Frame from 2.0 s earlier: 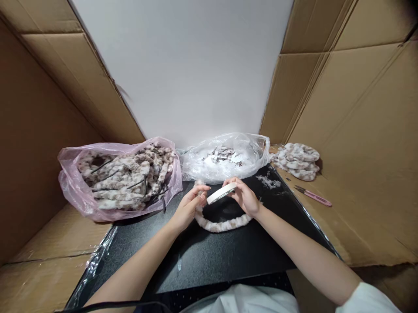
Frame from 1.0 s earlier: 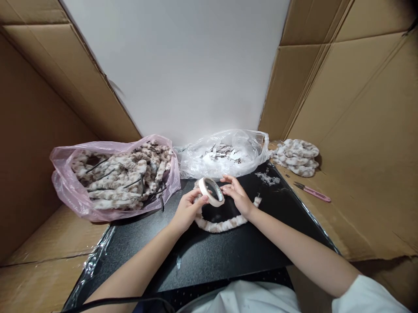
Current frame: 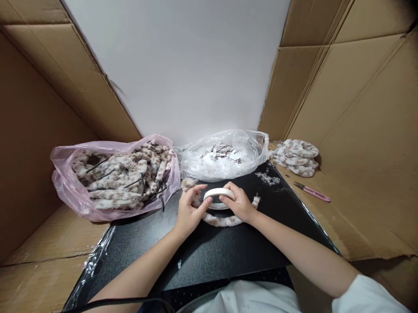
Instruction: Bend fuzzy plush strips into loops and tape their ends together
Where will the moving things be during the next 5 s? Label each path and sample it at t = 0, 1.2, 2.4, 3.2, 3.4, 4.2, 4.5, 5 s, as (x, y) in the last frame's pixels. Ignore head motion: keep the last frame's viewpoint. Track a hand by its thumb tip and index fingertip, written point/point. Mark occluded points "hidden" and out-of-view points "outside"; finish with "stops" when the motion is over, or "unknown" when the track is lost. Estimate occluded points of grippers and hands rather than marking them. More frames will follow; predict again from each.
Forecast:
white tape roll: (219, 197) (208, 189) (212, 196) (217, 196) (218, 196) (218, 195) (217, 197) (214, 193)
strip of white tape: hidden hidden hidden (236, 205) (237, 200) (231, 200) (234, 197) (240, 191)
left hand: (208, 197)/(206, 189) (216, 204)/(216, 200) (219, 208)/(220, 204) (216, 206)/(215, 209) (214, 207)/(217, 206) (219, 205)/(220, 206) (217, 203)/(216, 208) (209, 192)/(202, 203)
right hand: (219, 196)/(223, 197) (217, 199)/(218, 192) (225, 200)/(225, 200) (254, 203)/(259, 206) (257, 191)/(259, 191) (228, 207)/(230, 195) (223, 202)/(227, 204) (232, 213)/(228, 214)

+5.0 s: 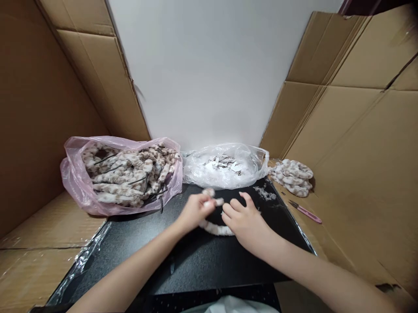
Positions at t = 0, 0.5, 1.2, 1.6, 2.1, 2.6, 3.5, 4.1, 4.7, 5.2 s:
white and brown fuzzy plush strip: (213, 230) (220, 211) (216, 212) (218, 242) (212, 245) (213, 245) (212, 244) (214, 246) stops
white tape roll: (212, 202) (209, 200) (207, 201) (204, 199) stops
strip of white tape: (240, 202) (249, 196) (334, 165) (271, 192) (229, 211) hidden hidden (232, 206) (228, 217) (234, 218)
left hand: (210, 199)/(202, 210) (214, 205)/(205, 215) (217, 184)/(207, 199) (236, 198)/(228, 205) (230, 201)/(224, 208) (228, 196)/(221, 205) (228, 201)/(223, 213) (228, 199)/(222, 209) (230, 199)/(225, 209) (231, 204)/(228, 213)
right hand: (230, 223)/(225, 224) (265, 202)/(264, 191) (306, 190)/(324, 159) (235, 200)/(251, 168) (227, 204)/(240, 176) (225, 208)/(238, 178) (230, 207)/(239, 177) (235, 198)/(240, 178) (226, 204)/(226, 212) (227, 203)/(230, 213)

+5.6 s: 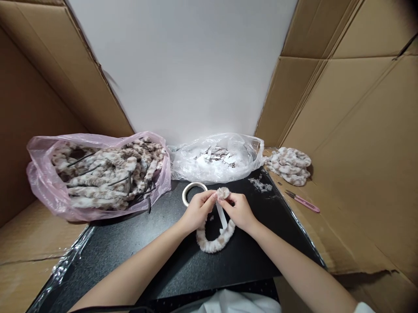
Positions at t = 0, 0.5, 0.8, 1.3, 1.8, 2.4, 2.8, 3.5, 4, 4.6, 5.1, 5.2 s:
white and brown fuzzy plush strip: (208, 246) (211, 225) (213, 223) (214, 215) (221, 216) (222, 216) (216, 216) (221, 218) stops
strip of white tape: (222, 215) (226, 209) (229, 205) (233, 200) (217, 189) (220, 190) (222, 189) (223, 198) (225, 211) (220, 227) (220, 215) (220, 213)
left hand: (219, 195)/(219, 204) (223, 195)/(227, 194) (219, 207)/(224, 200) (214, 199)/(222, 193) (219, 207)/(230, 200) (218, 212)/(229, 204) (217, 204)/(222, 205) (219, 203)/(213, 205) (224, 208)/(217, 221) (225, 211)/(219, 224) (219, 213)/(219, 213) (218, 213)/(223, 208)
right hand: (218, 199)/(220, 208) (224, 182)/(222, 190) (221, 200)/(237, 212) (229, 199)/(241, 207) (230, 187)/(229, 188) (219, 195)/(223, 196) (219, 192)/(224, 192) (224, 203)/(224, 208) (229, 214)/(224, 219) (228, 225)/(224, 225) (218, 204)/(222, 211) (219, 200)/(223, 211)

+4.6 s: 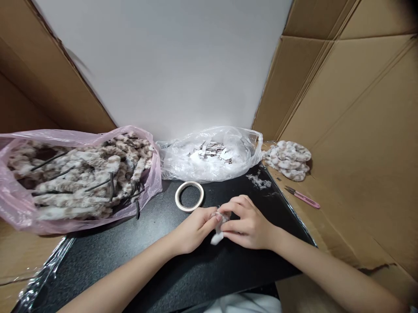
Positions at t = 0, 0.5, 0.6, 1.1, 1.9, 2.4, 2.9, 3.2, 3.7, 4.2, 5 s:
white and brown fuzzy plush strip: (221, 223) (224, 218) (222, 220) (231, 226) (221, 222) (222, 220) (218, 219) (213, 215) (201, 230) (201, 231) (213, 217)
strip of white tape: (218, 233) (217, 220) (217, 217) (216, 205) (221, 199) (221, 200) (221, 206) (219, 212) (220, 219) (219, 221) (216, 210)
left hand: (223, 215)/(217, 230) (217, 216)/(216, 215) (215, 217)/(220, 210) (218, 224)/(226, 221) (219, 214)/(218, 215) (220, 208)/(209, 212) (219, 208)/(210, 212) (219, 209)/(210, 212) (219, 211)/(211, 212) (221, 221)/(211, 215) (220, 216)/(217, 209)
right hand: (227, 230)/(223, 230) (215, 206)/(219, 214) (216, 202)/(221, 214) (217, 213)/(219, 217) (217, 208)/(222, 210) (219, 204)/(223, 210) (219, 206)/(219, 212) (219, 211)/(219, 216) (226, 219)/(217, 221) (224, 222)/(219, 224) (222, 212)/(225, 210)

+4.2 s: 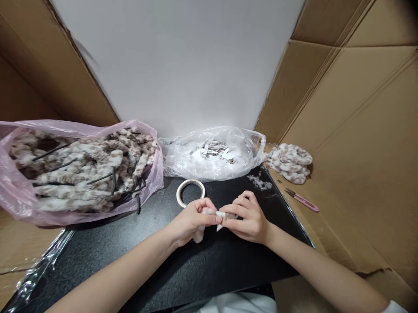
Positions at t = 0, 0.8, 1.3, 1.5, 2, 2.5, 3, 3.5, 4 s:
white and brown fuzzy plush strip: (202, 229) (215, 215) (220, 217) (219, 218) (218, 219) (203, 241) (210, 245) (210, 246) (220, 256)
strip of white tape: (220, 219) (217, 208) hidden hidden hidden hidden hidden hidden hidden
left hand: (222, 219)/(213, 213) (222, 215)/(218, 207) (216, 212)/(218, 215) (213, 214)/(216, 219) (214, 210)/(212, 216) (221, 214)/(218, 226) (223, 214)/(223, 221) (242, 203)/(242, 193) (246, 209)/(248, 203)
right hand: (225, 221)/(220, 223) (223, 211)/(226, 209) (220, 210)/(225, 210) (219, 214)/(225, 215) (222, 216)/(227, 214) (218, 213)/(224, 214) (221, 207)/(225, 206) (236, 191)/(238, 196) (302, 201)/(304, 195)

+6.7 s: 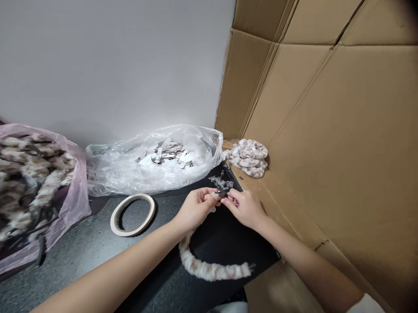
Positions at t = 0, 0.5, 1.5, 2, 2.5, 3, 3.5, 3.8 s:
white and brown fuzzy plush strip: (193, 265) (198, 256) (201, 254) (203, 253) (201, 251) (201, 250) (200, 252) (190, 262)
pink thread snips: (229, 197) (230, 191) (233, 190) (236, 190) (234, 190) (235, 190) (259, 182) (255, 186)
left hand: (222, 196)/(221, 194) (225, 191)/(224, 193) (226, 188)/(225, 191) (229, 189)/(228, 191) (227, 188)/(227, 187) (226, 188)/(225, 187) (223, 188)/(221, 179) (211, 206)/(214, 191)
right hand: (223, 198)/(232, 204) (223, 194)/(230, 200) (227, 190)/(235, 202) (228, 189)/(235, 201) (228, 190)/(236, 202) (229, 190)/(237, 203) (248, 180)/(253, 184) (247, 185)/(253, 188)

